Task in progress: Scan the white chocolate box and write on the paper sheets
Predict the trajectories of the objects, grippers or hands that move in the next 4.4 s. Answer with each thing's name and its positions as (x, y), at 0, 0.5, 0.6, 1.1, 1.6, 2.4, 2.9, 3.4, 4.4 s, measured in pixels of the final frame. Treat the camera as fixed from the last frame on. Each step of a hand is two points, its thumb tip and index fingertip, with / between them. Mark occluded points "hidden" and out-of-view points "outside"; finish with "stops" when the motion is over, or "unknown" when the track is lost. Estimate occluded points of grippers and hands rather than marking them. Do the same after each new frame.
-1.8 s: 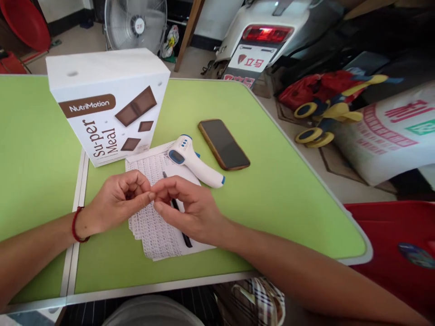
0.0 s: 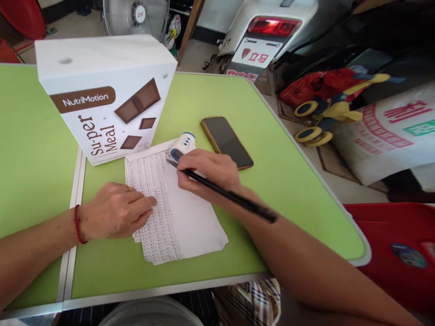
black pen: (223, 192) (200, 190) (199, 189) (192, 192) (196, 191) (197, 192) (199, 193) (203, 188) (199, 190)
left hand: (149, 206)/(150, 207) (144, 211)/(137, 226) (145, 213)/(136, 228) (156, 228)/(135, 232) (143, 191)/(132, 199) stops
right hand: (177, 172)/(175, 177) (160, 180)/(161, 186) (159, 180)/(160, 186) (157, 188)/(153, 188) (158, 187)/(155, 188) (161, 187)/(159, 189) (162, 188)/(161, 191) (164, 184)/(165, 187) (164, 185)/(162, 188)

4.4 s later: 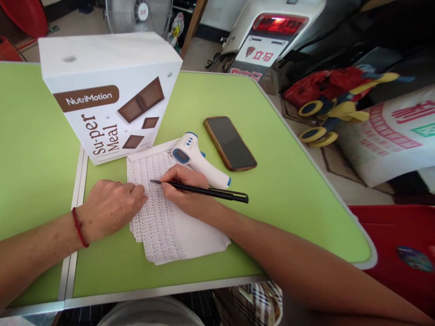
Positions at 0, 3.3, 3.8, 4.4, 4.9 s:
white NutriMotion chocolate box: (111, 95) (133, 116) (137, 123) (140, 124) (141, 125)
white and blue handheld scanner: (198, 160) hidden (171, 192) stops
black pen: (201, 190) (186, 239) stops
left hand: (142, 192)/(131, 200) (126, 154)/(116, 134) (129, 155)/(117, 139) (132, 157)/(118, 137) (133, 158)/(117, 136)

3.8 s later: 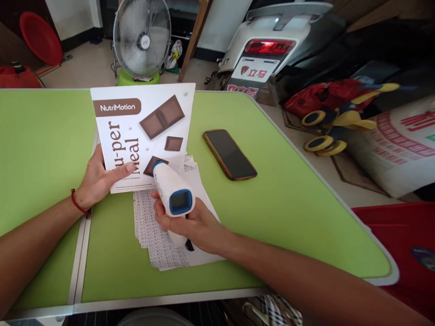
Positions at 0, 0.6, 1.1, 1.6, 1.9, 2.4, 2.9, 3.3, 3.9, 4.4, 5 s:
white NutriMotion chocolate box: (143, 138) (145, 139) (146, 139) (145, 139) (145, 139) (117, 117) (114, 113) stops
white and blue handheld scanner: (174, 199) (172, 201) (174, 202) (173, 202) (174, 202) (189, 185) (197, 168) (205, 173) stops
black pen: (189, 245) (189, 245) (189, 245) (189, 245) (189, 245) (189, 245) (189, 245) (187, 209) (211, 187) (200, 198) (202, 194)
left hand: (135, 165)/(124, 151) (138, 167)/(125, 149) (139, 169)/(125, 148) (139, 169)/(123, 148) (136, 167)/(120, 145) (122, 152)/(99, 128) (125, 166)/(95, 131) (147, 201)/(150, 194) (150, 209)/(152, 193) stops
right hand: (156, 220)/(159, 206) (154, 224)/(153, 213) (155, 224)/(157, 220) (154, 224)/(159, 217) (155, 225)/(158, 213) (190, 192)/(187, 187) (193, 177)/(191, 161) (175, 194)/(164, 187) (180, 175)/(167, 180) (166, 194)/(160, 192) (169, 191)/(162, 190)

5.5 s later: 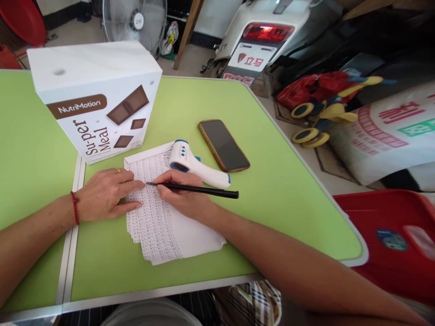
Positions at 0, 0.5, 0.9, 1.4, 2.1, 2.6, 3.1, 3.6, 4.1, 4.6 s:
black pen: (194, 189) (194, 189) (196, 188) (196, 188) (200, 187) (200, 187) (183, 191) (187, 191) stops
right hand: (160, 187)/(154, 188) (160, 186)/(155, 185) (162, 186)/(157, 187) (162, 184)/(159, 185) (166, 186)/(165, 188) (162, 185)/(159, 185) (158, 182)/(149, 180) (161, 181)/(152, 181) stops

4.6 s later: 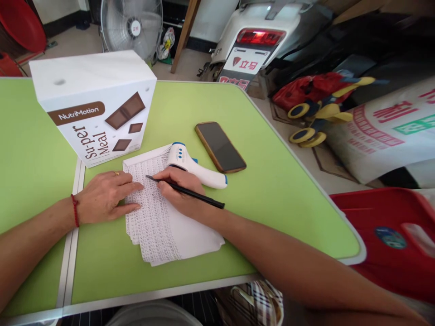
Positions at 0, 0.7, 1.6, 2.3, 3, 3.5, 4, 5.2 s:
white NutriMotion chocolate box: (96, 106) (96, 106) (96, 106) (97, 108) (129, 133) stops
white and blue handheld scanner: (194, 168) (194, 168) (194, 168) (181, 160) (164, 193) (164, 196) stops
black pen: (186, 191) (188, 191) (173, 207) (179, 242) stops
left hand: (142, 204)/(142, 189) (141, 204)/(142, 189) (140, 203)/(141, 188) (129, 167)/(119, 145) (124, 164)/(115, 145) (129, 164)/(115, 146) stops
right hand: (163, 184)/(153, 183) (162, 182)/(154, 181) (161, 189)/(149, 187) (186, 176)/(184, 159) (151, 222)/(158, 210) (149, 214)/(151, 205) (146, 216)/(151, 207) (146, 216)/(151, 210)

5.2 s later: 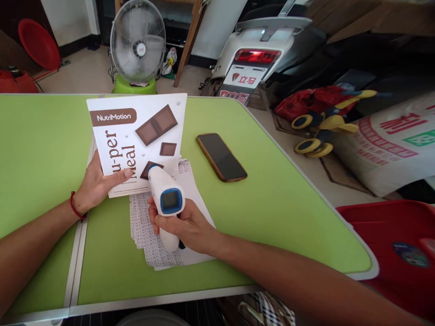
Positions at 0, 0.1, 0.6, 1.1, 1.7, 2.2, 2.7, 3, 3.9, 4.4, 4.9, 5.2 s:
white NutriMotion chocolate box: (137, 145) (137, 145) (138, 145) (136, 145) (132, 139) (113, 123) (109, 121) stops
white and blue handheld scanner: (167, 202) (167, 202) (167, 202) (167, 202) (171, 194) (181, 166) (185, 168) (190, 172) stops
black pen: (181, 245) (181, 245) (181, 245) (181, 245) (181, 245) (181, 245) (181, 245) (171, 213) (195, 197) (190, 198) (192, 196) (193, 197)
left hand: (135, 172)/(123, 157) (136, 171)/(124, 156) (136, 172)/(125, 156) (136, 172)/(124, 154) (129, 169)/(116, 150) (118, 158)/(92, 135) (109, 156)/(72, 118) (133, 192)/(147, 189) (139, 196)/(146, 192) stops
right hand: (150, 220)/(155, 216) (150, 219)/(156, 216) (150, 221)/(157, 219) (151, 220)/(154, 214) (160, 216)/(164, 204) (179, 177)/(179, 168) (183, 177)/(179, 161) (161, 202)/(160, 191) (163, 189)/(156, 188) (162, 191)/(153, 191) stops

